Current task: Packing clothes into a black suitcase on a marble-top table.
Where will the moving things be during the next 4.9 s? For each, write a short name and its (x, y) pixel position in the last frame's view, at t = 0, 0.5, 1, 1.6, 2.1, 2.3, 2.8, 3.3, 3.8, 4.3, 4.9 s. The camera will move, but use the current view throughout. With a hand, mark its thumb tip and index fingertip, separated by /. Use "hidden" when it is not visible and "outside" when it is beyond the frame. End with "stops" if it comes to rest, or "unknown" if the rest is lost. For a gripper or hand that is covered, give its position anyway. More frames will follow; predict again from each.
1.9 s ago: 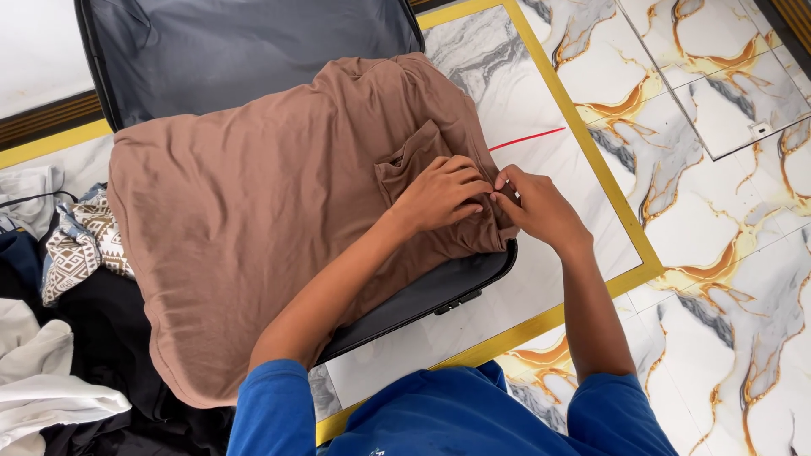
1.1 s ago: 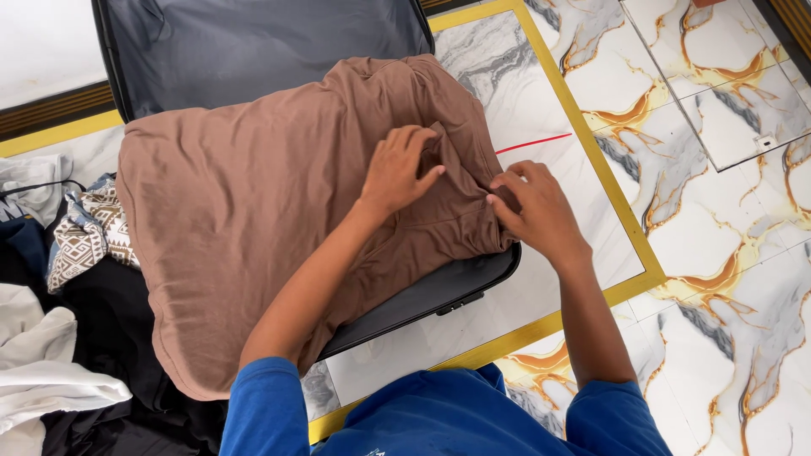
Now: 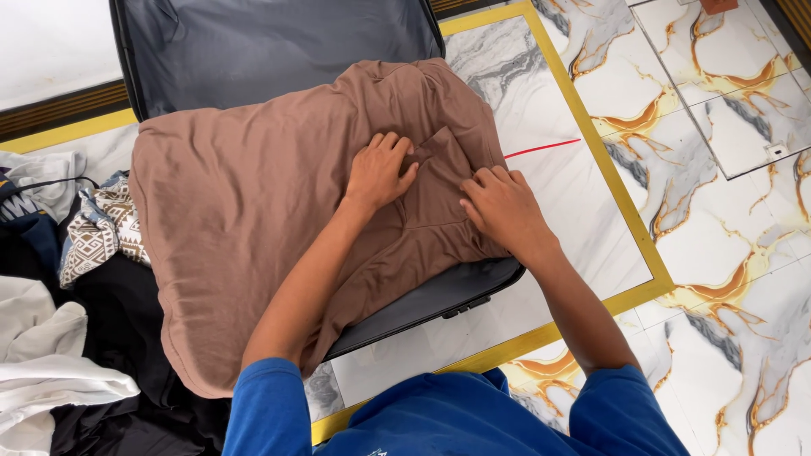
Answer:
brown T-shirt: (317, 206) (320, 203) (324, 201) (328, 202) (324, 203) (314, 206) (306, 214) (313, 207) (317, 198) (322, 191) (326, 186)
left hand: (414, 165)/(406, 153) (398, 172)/(395, 157) (390, 166)/(385, 150) (342, 208)/(332, 190) (290, 268)/(278, 247) (280, 300)/(265, 278) (272, 326)/(276, 339) (266, 345)/(261, 340) (230, 348)/(233, 326) (179, 313)/(185, 300) (164, 294)/(151, 266)
right hand: (465, 202)/(467, 188) (446, 173)/(432, 139) (451, 176)/(443, 139) (371, 236)/(348, 197) (321, 303)/(290, 274) (310, 331)/(290, 312) (304, 351)/(319, 336) (290, 319)/(297, 308) (292, 294)/(308, 285) (302, 280)/(318, 271) (303, 274)/(322, 265)

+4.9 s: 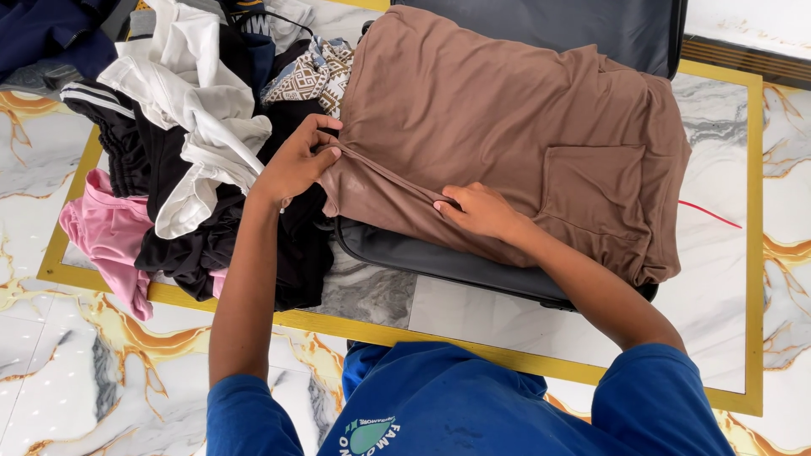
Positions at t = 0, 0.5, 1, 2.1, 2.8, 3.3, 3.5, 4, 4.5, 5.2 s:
brown T-shirt: (507, 142) (507, 143) (507, 147) (508, 149) (514, 152) (524, 156) (526, 156) (524, 155) stops
left hand: (339, 153)/(341, 127) (347, 161)/(335, 126) (352, 219)/(319, 146) (344, 170)/(322, 155) (345, 158)/(327, 132) (353, 156)/(332, 140) (353, 156)/(341, 156) (340, 150)/(334, 156) (336, 152)/(330, 152) (333, 169)/(329, 192)
right hand: (437, 204)/(451, 208) (424, 207)/(428, 192) (374, 204)/(365, 174) (372, 189)/(371, 169) (377, 181)/(374, 169) (380, 185)/(379, 172) (381, 186)/(381, 171) (387, 182)/(390, 168) (388, 182)/(391, 177) (388, 178)/(389, 176)

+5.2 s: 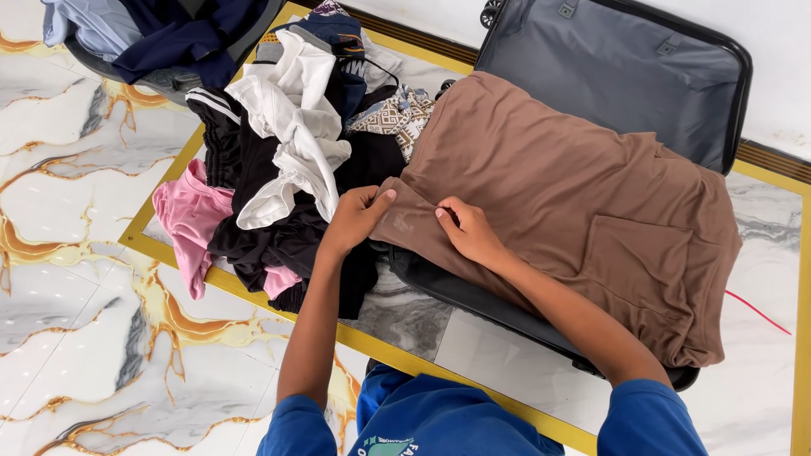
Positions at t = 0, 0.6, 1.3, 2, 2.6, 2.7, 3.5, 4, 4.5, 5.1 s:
brown T-shirt: (564, 209) (566, 211) (553, 219) (540, 218) (560, 216) (559, 216) (542, 213) (543, 210) (546, 209) (549, 216)
left hand: (392, 194)/(383, 213) (433, 175)/(424, 158) (605, 238)/(609, 221) (633, 245)/(632, 230) (639, 309)/(641, 295) (630, 319)/(638, 305) (532, 277)/(528, 263) (505, 277)/(504, 261) (479, 247)/(480, 239) (539, 147)/(542, 138)
right hand: (438, 210)/(439, 210) (458, 224)/(462, 205) (632, 259)/(649, 240) (674, 260)/(681, 248) (691, 325)/(677, 278) (683, 335)/(675, 307) (619, 320)/(630, 280) (578, 322)/(596, 270) (576, 320)/(601, 269) (634, 191)/(643, 173)

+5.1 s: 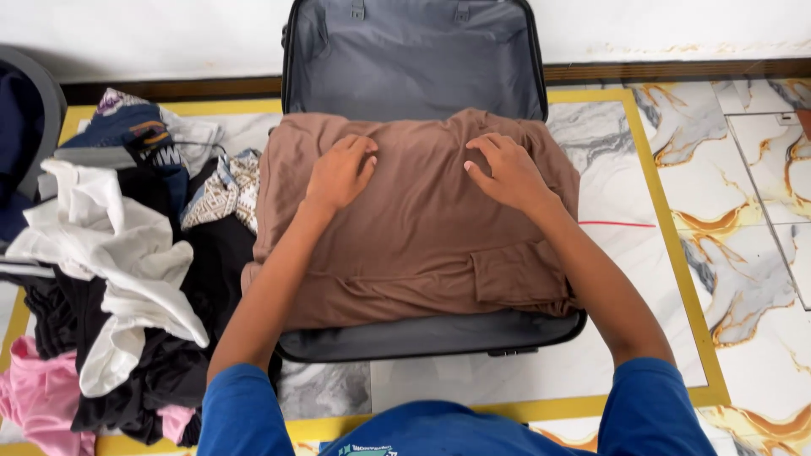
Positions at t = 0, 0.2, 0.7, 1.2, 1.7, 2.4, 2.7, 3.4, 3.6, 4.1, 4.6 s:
brown T-shirt: (413, 218) (414, 221) (412, 232) (410, 233) (415, 223) (409, 243) (410, 248) (415, 255) (407, 254) stops
left hand: (373, 160)/(371, 150) (387, 142)/(387, 128) (416, 130)/(408, 128) (418, 128)/(408, 127) (419, 134)/(408, 126) (409, 196)/(404, 183) (414, 229)/(409, 217) (508, 189)/(507, 177) (531, 179)/(527, 164) (535, 183)/(551, 172) (527, 188)/(533, 158)
right hand: (470, 167)/(470, 147) (480, 139)/(482, 124) (478, 123)/(491, 126) (485, 131)/(494, 123) (505, 115)/(513, 113) (510, 167)/(522, 162) (525, 197)/(526, 190) (566, 178)/(567, 153) (561, 173)/(567, 143) (574, 163)/(564, 162) (567, 170)/(563, 159)

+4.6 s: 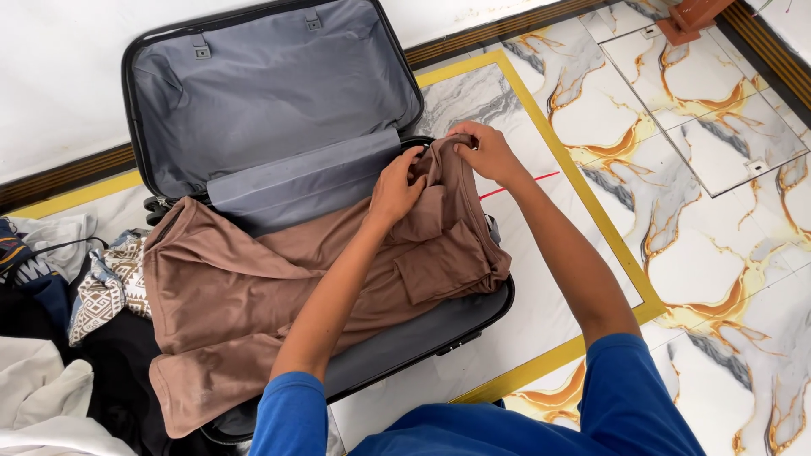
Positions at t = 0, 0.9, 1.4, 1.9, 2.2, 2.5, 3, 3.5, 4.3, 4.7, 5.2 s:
left hand: (425, 179)/(420, 146) (427, 181)/(423, 179) (437, 259)/(434, 241) (413, 206)/(412, 196) (407, 196)/(410, 184) (413, 207)/(407, 186) (373, 185)/(371, 183) (391, 196)/(385, 190) (411, 251)/(401, 219) (433, 278)/(424, 261) (412, 274)/(415, 268)
right hand: (456, 148)/(450, 138) (454, 137)/(457, 130) (456, 135)/(457, 130) (414, 211)/(425, 200) (440, 229)/(448, 222) (414, 207)/(427, 182) (449, 199)/(444, 183) (434, 192)/(438, 182) (423, 218)/(418, 181) (453, 256)/(441, 228) (460, 220)/(462, 221)

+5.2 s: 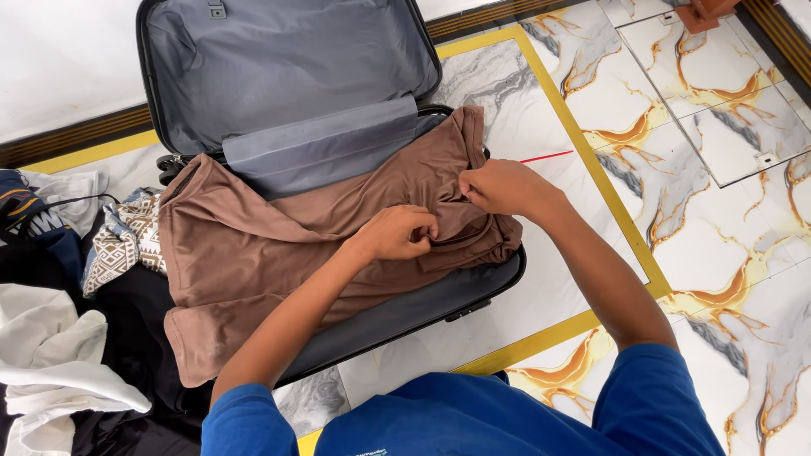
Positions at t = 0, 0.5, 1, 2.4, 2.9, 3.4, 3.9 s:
left hand: (424, 242)/(427, 237) (440, 206)/(436, 200) (461, 177)/(453, 177) (433, 248)/(433, 242) (432, 254)/(436, 244) (411, 198)/(410, 195) (399, 171)/(392, 166)
right hand: (473, 193)/(475, 194) (477, 238)/(477, 213) (481, 231)/(500, 236) (493, 222)/(487, 223) (497, 236)/(484, 226) (469, 197)/(472, 194) (442, 147)/(445, 133)

